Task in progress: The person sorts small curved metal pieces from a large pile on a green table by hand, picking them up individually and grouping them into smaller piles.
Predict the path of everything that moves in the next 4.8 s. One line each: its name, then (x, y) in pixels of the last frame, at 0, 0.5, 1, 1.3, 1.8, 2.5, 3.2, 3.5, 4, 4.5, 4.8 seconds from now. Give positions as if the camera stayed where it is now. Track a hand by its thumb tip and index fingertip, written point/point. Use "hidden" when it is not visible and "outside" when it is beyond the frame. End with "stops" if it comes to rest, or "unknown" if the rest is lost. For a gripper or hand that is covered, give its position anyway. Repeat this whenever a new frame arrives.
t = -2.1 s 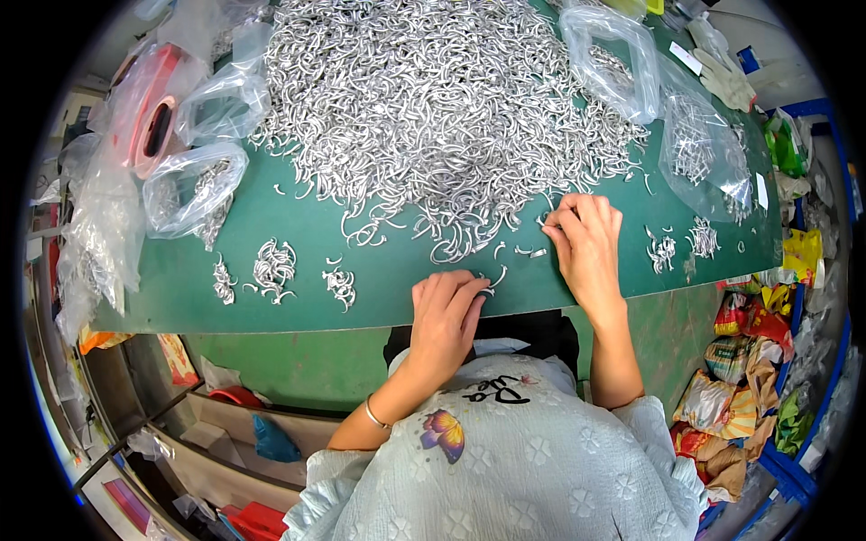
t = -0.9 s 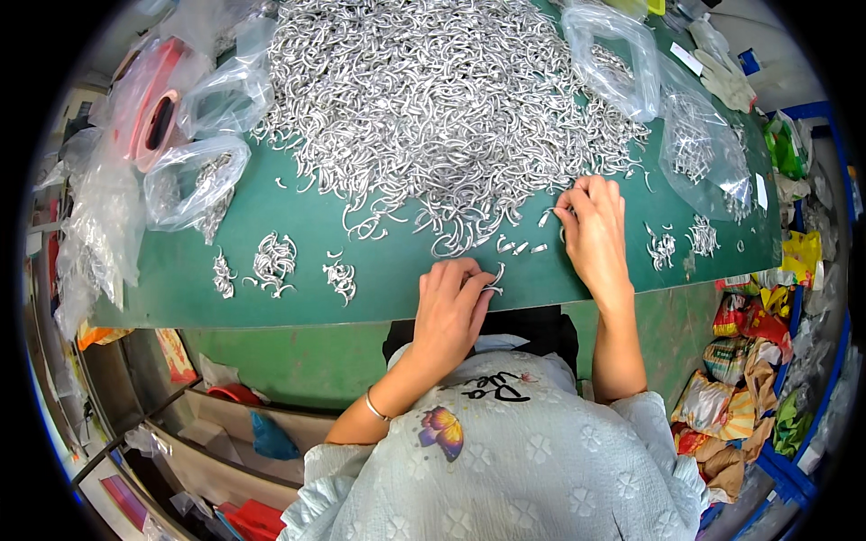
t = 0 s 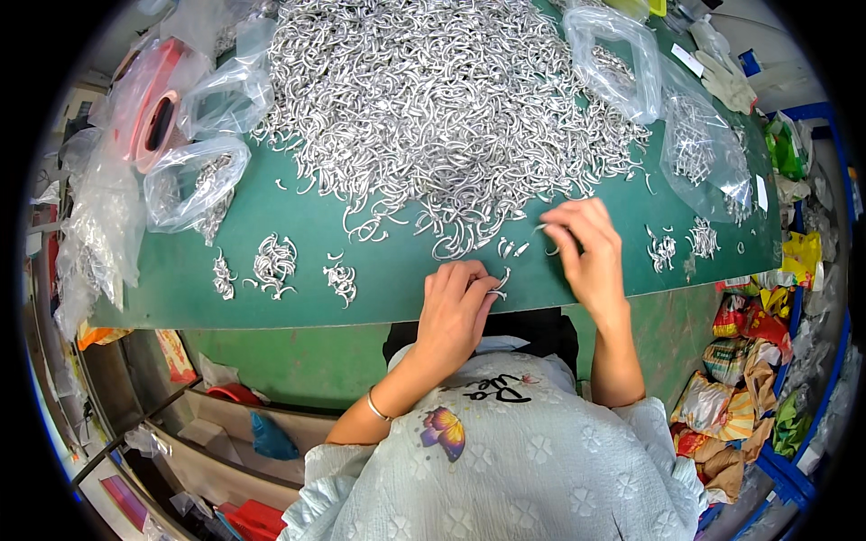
curved metal piece: hidden hidden (587, 215) (604, 212) (585, 232) (569, 234) (566, 238) (564, 239) (563, 241) hidden hidden
few curved metal pieces: (499, 287) (492, 284) (499, 286) (494, 287) (499, 284) (497, 267) (274, 262) hidden hidden hidden hidden
left hand: (490, 298)/(495, 282) (491, 299)/(500, 265) (492, 300)/(499, 275) (490, 300)/(489, 277) (490, 299)/(493, 282) (490, 293)/(496, 282) (281, 255)/(272, 246) (417, 277)/(407, 261) (424, 274)/(419, 272) (343, 267)/(333, 258) (450, 291)/(451, 271)
right hand: (547, 228)/(548, 220) (540, 241)/(538, 234) (595, 208)/(594, 203) (614, 202)/(611, 189) (594, 217)/(586, 202) (577, 222)/(572, 211) (575, 224)/(569, 213) (575, 223)/(569, 212) (572, 226)/(565, 215) (503, 248)/(504, 238) (477, 252)/(481, 248)

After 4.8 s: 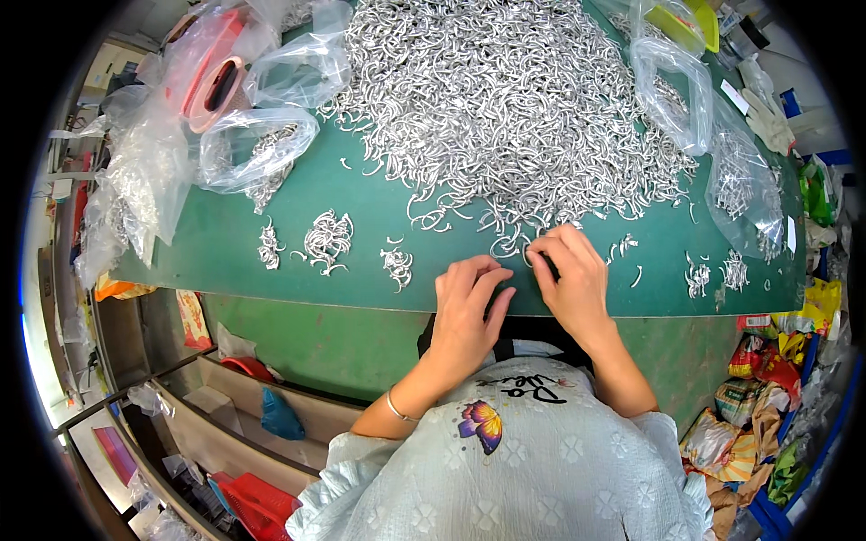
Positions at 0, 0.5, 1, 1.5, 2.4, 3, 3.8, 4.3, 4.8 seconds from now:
handful of curved metal pieces: hidden hidden hidden (495, 318) (491, 313) (487, 313) (478, 320) (470, 317) (485, 303)
left hand: (500, 291)/(505, 271) (499, 288)/(508, 268) (502, 287)/(516, 267) (496, 289)/(514, 281) (489, 282)/(510, 273) (488, 289)/(509, 280) (469, 288)/(502, 285) (460, 287)/(487, 288) (470, 278)/(496, 270)
right hand: (531, 256)/(536, 253) (528, 261)/(536, 252) (542, 259)/(547, 257) (512, 249)/(516, 240) (528, 258)/(520, 245) (530, 261)/(531, 251) (516, 260)/(524, 254) (508, 249)/(517, 237) (513, 250)/(524, 244)

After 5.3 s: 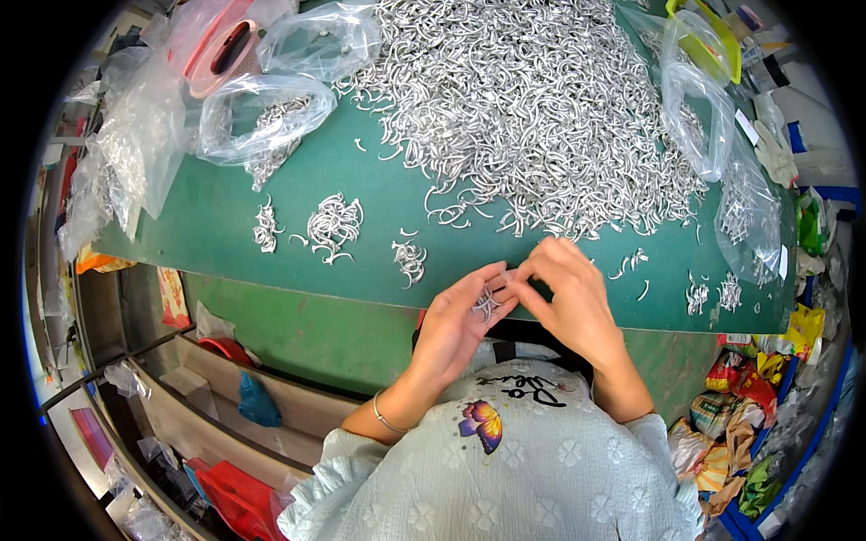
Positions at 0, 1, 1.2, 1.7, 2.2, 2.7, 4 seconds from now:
left hand: (481, 269)/(502, 260) (485, 285)/(502, 273) (482, 284)/(498, 272) (481, 282)/(494, 271) (484, 281)/(498, 270) (492, 284)/(508, 272) (516, 266)/(515, 259)
right hand: (516, 282)/(526, 274) (511, 243)/(522, 235) (521, 243)/(531, 240) (638, 245)/(636, 224) (558, 247)/(569, 228) (589, 240)/(598, 239) (587, 259)/(592, 251)

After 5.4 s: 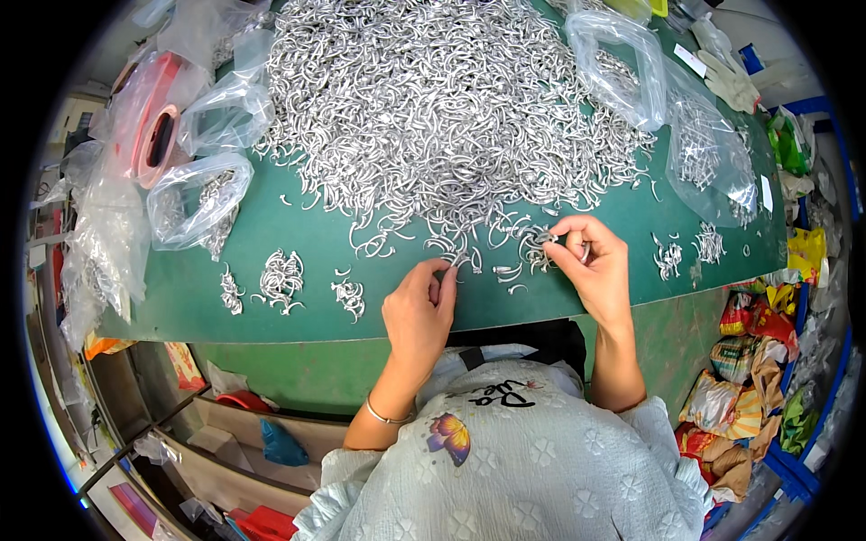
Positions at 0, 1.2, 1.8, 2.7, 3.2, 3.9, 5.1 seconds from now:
small bunch of curved metal pieces: (585, 250) (585, 244) (575, 253) (558, 269) (560, 277) hidden hidden
right hand: (545, 241)/(552, 231) (589, 207)/(575, 219) (542, 227)/(545, 224) (554, 240)/(526, 224) (553, 251)/(527, 223) (547, 231)/(553, 224) (726, 225)/(724, 220)

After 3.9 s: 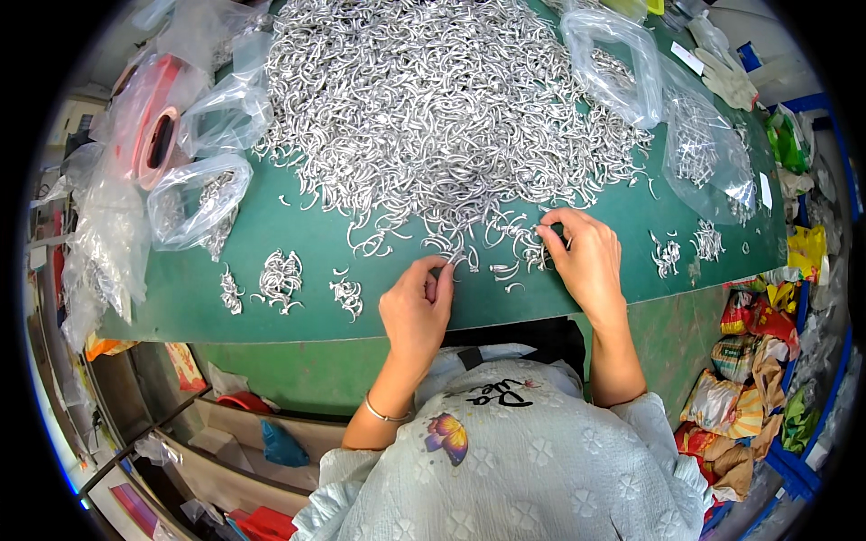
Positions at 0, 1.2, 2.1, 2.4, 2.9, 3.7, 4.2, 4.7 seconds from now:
handful of curved metal pieces: hidden (439, 302) hidden hidden (474, 305) (453, 311) (424, 329) hidden
left hand: (448, 268)/(442, 265) (459, 284)/(467, 275) (493, 299)/(492, 282) (479, 292)/(491, 285) (440, 270)/(486, 259) (418, 284)/(467, 256) (428, 297)/(451, 288) (262, 278)/(269, 259)
right hand: (544, 230)/(550, 223) (725, 222)/(722, 218) (557, 277)/(563, 267) (559, 237)/(562, 229) (567, 238)/(573, 233) (568, 248)/(576, 227) stops

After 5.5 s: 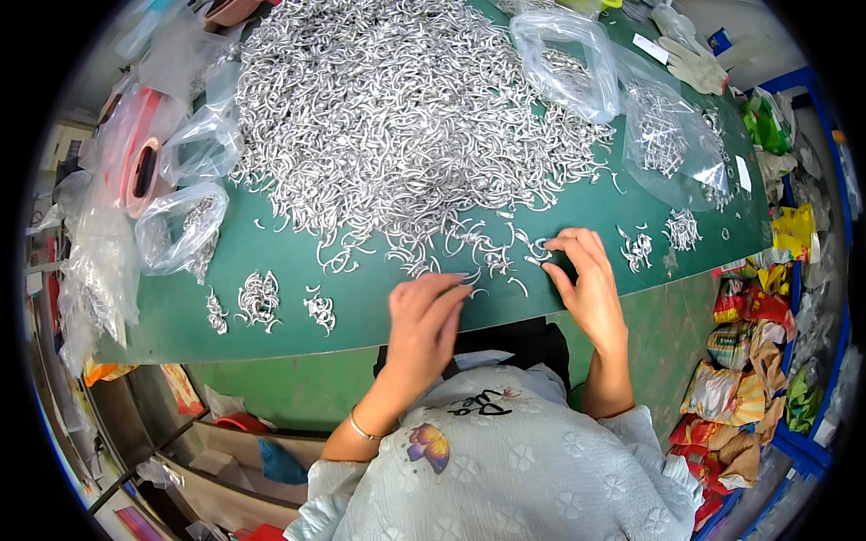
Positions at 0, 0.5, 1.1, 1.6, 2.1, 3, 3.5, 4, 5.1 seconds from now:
small cluster of curved metal pieces: (539, 250) (539, 250) (539, 250) (571, 248) (577, 257) (578, 242) (579, 233) hidden (563, 254)
left hand: (452, 306)/(463, 287) (468, 278)/(481, 261) (477, 274)/(488, 257) (491, 276)/(501, 254) (490, 282)/(498, 260) (478, 301)/(484, 277) (457, 310)/(459, 285) unknown
right hand: (549, 267)/(551, 243) (559, 265)/(564, 249) (560, 262)/(567, 243) (561, 256)/(564, 247) (577, 251)/(567, 240) (552, 255)/(566, 247) (563, 225)/(550, 229) (527, 237)/(533, 233) (568, 250)/(552, 239)

